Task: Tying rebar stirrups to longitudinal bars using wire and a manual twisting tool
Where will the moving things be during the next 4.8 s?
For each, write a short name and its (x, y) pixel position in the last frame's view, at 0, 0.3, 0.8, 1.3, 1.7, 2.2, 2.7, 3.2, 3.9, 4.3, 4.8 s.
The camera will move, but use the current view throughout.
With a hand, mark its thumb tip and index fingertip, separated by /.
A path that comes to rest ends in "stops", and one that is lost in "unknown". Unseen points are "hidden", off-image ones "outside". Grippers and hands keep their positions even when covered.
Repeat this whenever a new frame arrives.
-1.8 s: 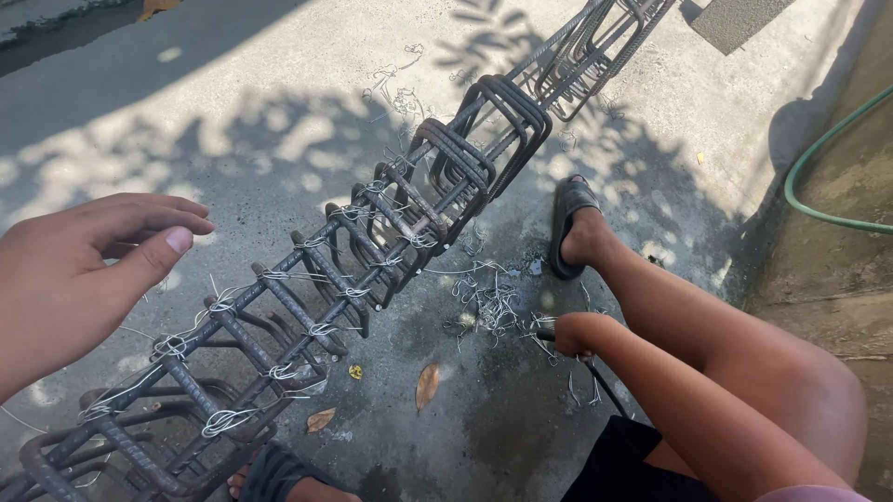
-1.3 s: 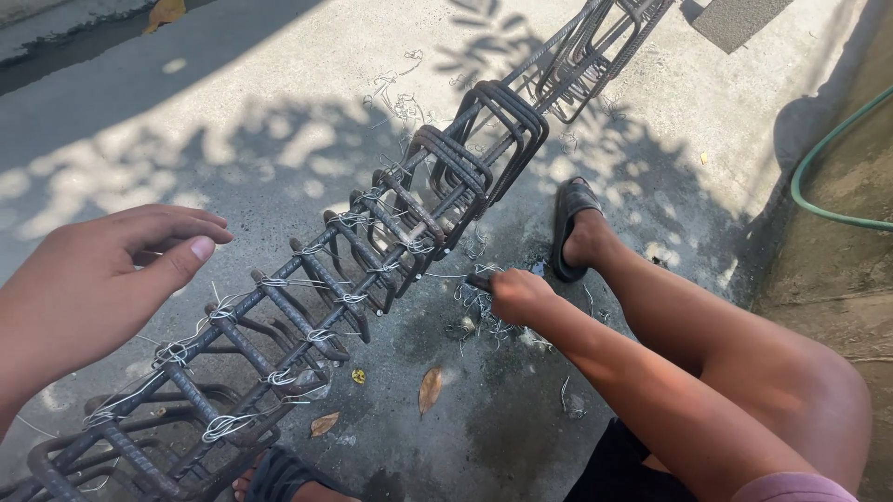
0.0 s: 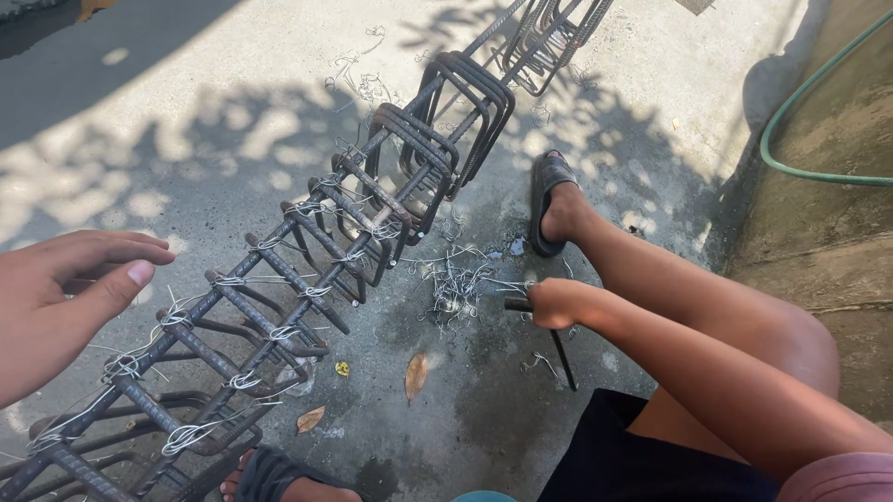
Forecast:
T-handled metal twisting tool: (550, 326) (499, 280) (564, 307) (476, 256) (511, 234) (502, 256) (522, 282) (626, 137) (556, 47) (563, 74) (530, 124)
left hand: (137, 271)/(158, 263) (144, 281)/(163, 277) (152, 280)/(168, 274) (151, 295)/(168, 293) (110, 311)/(130, 302) (70, 323)/(99, 308) (82, 357)/(121, 330) (119, 308)/(147, 296) (345, 167)/(351, 146) (340, 153)/(338, 149) (336, 151)/(334, 150)
right hand: (555, 167)/(535, 191) (516, 292)/(517, 287) (537, 170)/(543, 185) (491, 272)/(490, 256) (533, 250)/(527, 245) (510, 259)/(511, 258) (519, 295)/(469, 238) (673, 181)/(629, 118) (574, 48)/(565, 49) (586, 73)/(579, 75) (557, 105)/(538, 143)

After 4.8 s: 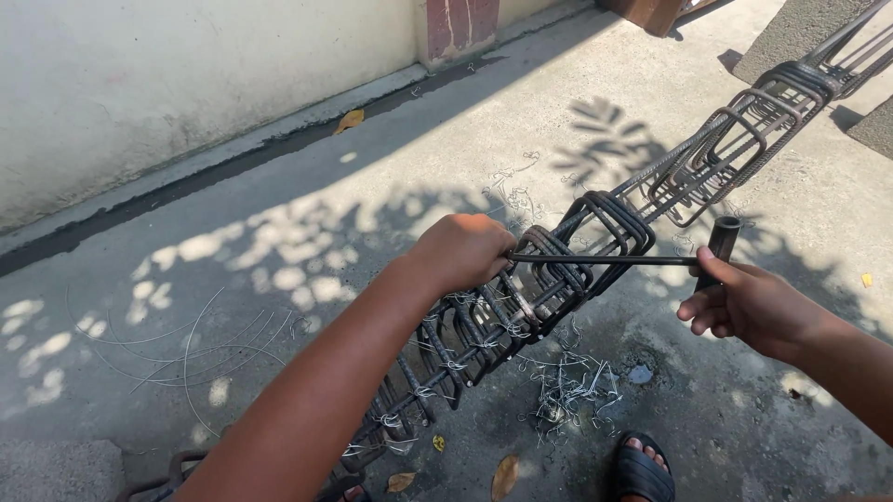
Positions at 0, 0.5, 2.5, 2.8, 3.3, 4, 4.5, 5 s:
T-handled metal twisting tool: (677, 261) (638, 173) (405, 186) (381, 197) (365, 206) (349, 210) (451, 364) (564, 317)
right hand: (708, 250)/(684, 279) (648, 156)/(641, 182) (348, 185)/(337, 159) (330, 221)/(315, 170) (335, 232)/(310, 168) (322, 219)/(314, 191) (439, 385)/(373, 360) (554, 348)/(480, 295)

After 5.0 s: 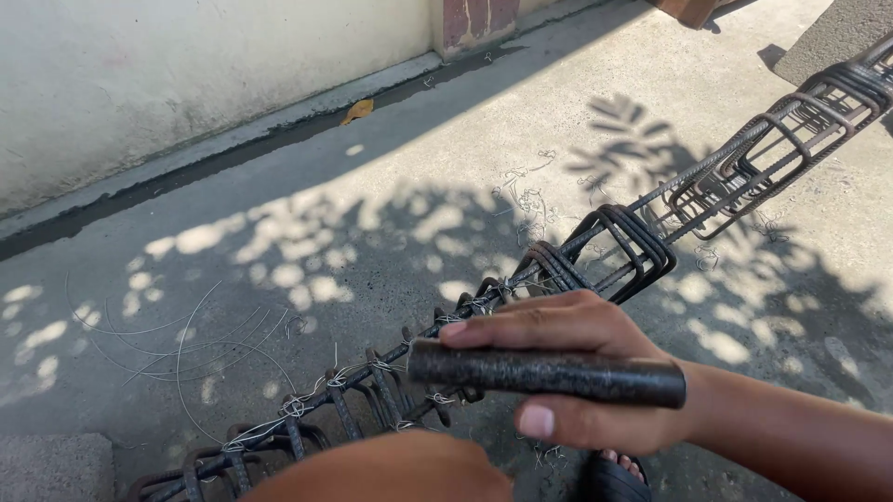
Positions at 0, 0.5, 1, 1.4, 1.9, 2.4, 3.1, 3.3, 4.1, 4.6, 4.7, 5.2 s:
T-handled metal twisting tool: (547, 375) (463, 372) (514, 482) (540, 409) (515, 318) (529, 389) (603, 408) (599, 406) (603, 371) (634, 251) (632, 274) (621, 266)
left hand: (500, 485)/outside (485, 306)/(488, 303) (481, 315)/(488, 279) (476, 315)/(487, 281) (504, 321)/(506, 301) (478, 314)/(488, 288) (479, 320)/(485, 288) (480, 318)/(488, 287) (514, 358)/(480, 275) (525, 347)/(482, 275) (535, 349)/(485, 274) (535, 346)/(487, 277)
right hand: (529, 416)/(450, 336) (443, 434)/(367, 350) outside/(415, 486) outside (489, 366)/(534, 383) outside (637, 486)/(639, 475) (624, 470)/(621, 458) (651, 457)/(620, 453) (619, 268)/(646, 302) (606, 272)/(650, 321) (597, 282)/(610, 289)

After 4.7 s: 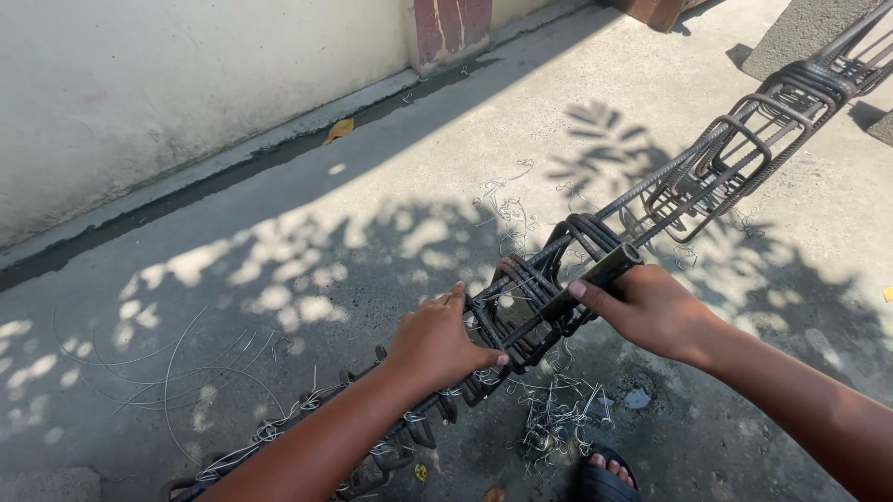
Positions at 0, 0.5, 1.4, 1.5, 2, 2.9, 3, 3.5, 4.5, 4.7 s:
T-handled metal twisting tool: (594, 279) (586, 271) (562, 289) (547, 291) (504, 289) (599, 250) (598, 255) (617, 258) (580, 270) (579, 273)
right hand: (568, 278)/(616, 323) (564, 288)/(579, 293) (535, 300)/(586, 340) (523, 299)/(572, 340) (494, 307)/(535, 342) (556, 247)/(587, 305) (562, 251)/(592, 309) (589, 268)/(592, 296) (544, 283)/(577, 320) (538, 289)/(566, 316)

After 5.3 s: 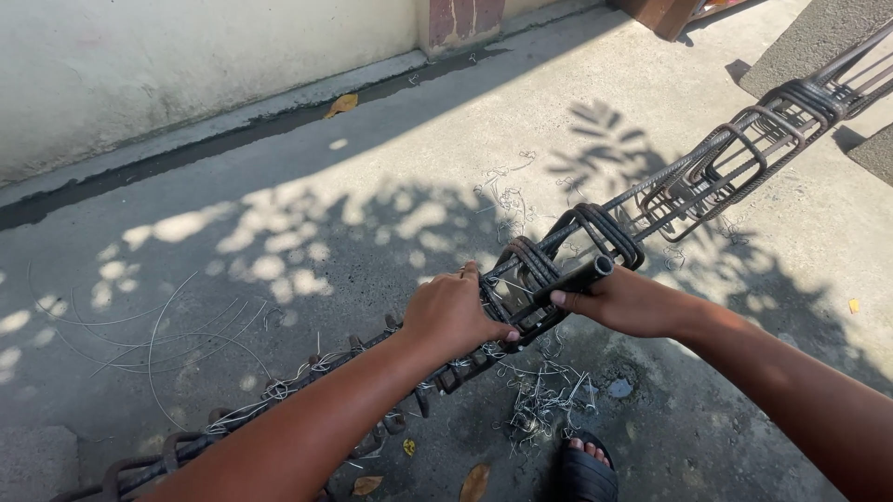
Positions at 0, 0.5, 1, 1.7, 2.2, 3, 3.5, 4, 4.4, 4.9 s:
T-handled metal twisting tool: (578, 282) (558, 285) (535, 263) (571, 443) (545, 347) (503, 192) (493, 217) (503, 176) (633, 328) (596, 434)
left hand: (518, 337)/(468, 270) (521, 335)/(471, 269) (513, 335)/(469, 273) (464, 304)/(465, 282) (441, 291)/(461, 289) (483, 332)/(450, 306) (485, 333)/(453, 313) (481, 328)/(455, 272) (497, 331)/(489, 270) (510, 324)/(475, 302)
right hand: (555, 300)/(584, 324) (531, 296)/(564, 323) (511, 269)/(532, 300) (582, 475)/(599, 484) unknown

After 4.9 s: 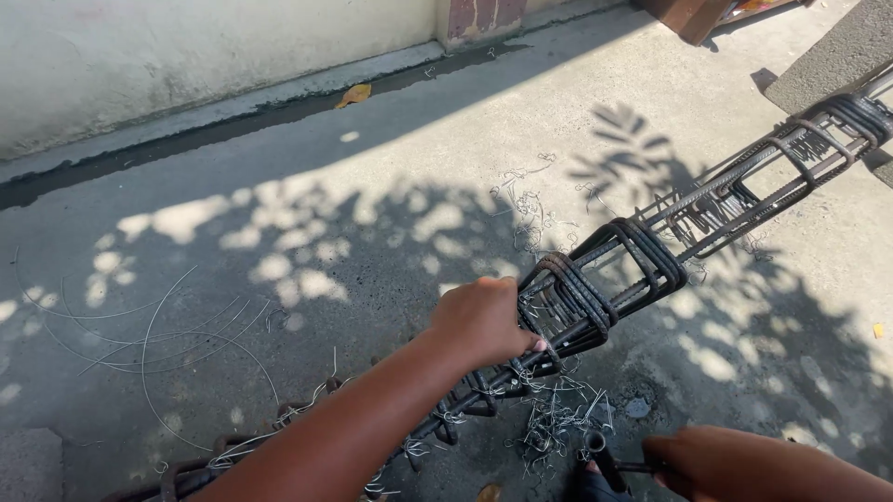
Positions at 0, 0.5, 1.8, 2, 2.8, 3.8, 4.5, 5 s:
T-handled metal twisting tool: (622, 466) (468, 468) (470, 497) outside (451, 458) stops
short piece of tie wire: hidden hidden (578, 402) (551, 440) (504, 471) (592, 439) (647, 461) hidden
left hand: (539, 346)/(500, 320) (522, 335)/(501, 263) outside (511, 474)/(498, 497) (499, 461)/(510, 471) (583, 445)/(579, 443) (629, 457)/(639, 491) unknown
right hand: (655, 480)/(665, 486) (480, 489)/(485, 478) (584, 410)/(586, 404) (563, 439)/(560, 430) (512, 472)/(508, 458) (619, 441)/(600, 467) (658, 469)/(654, 491) unknown

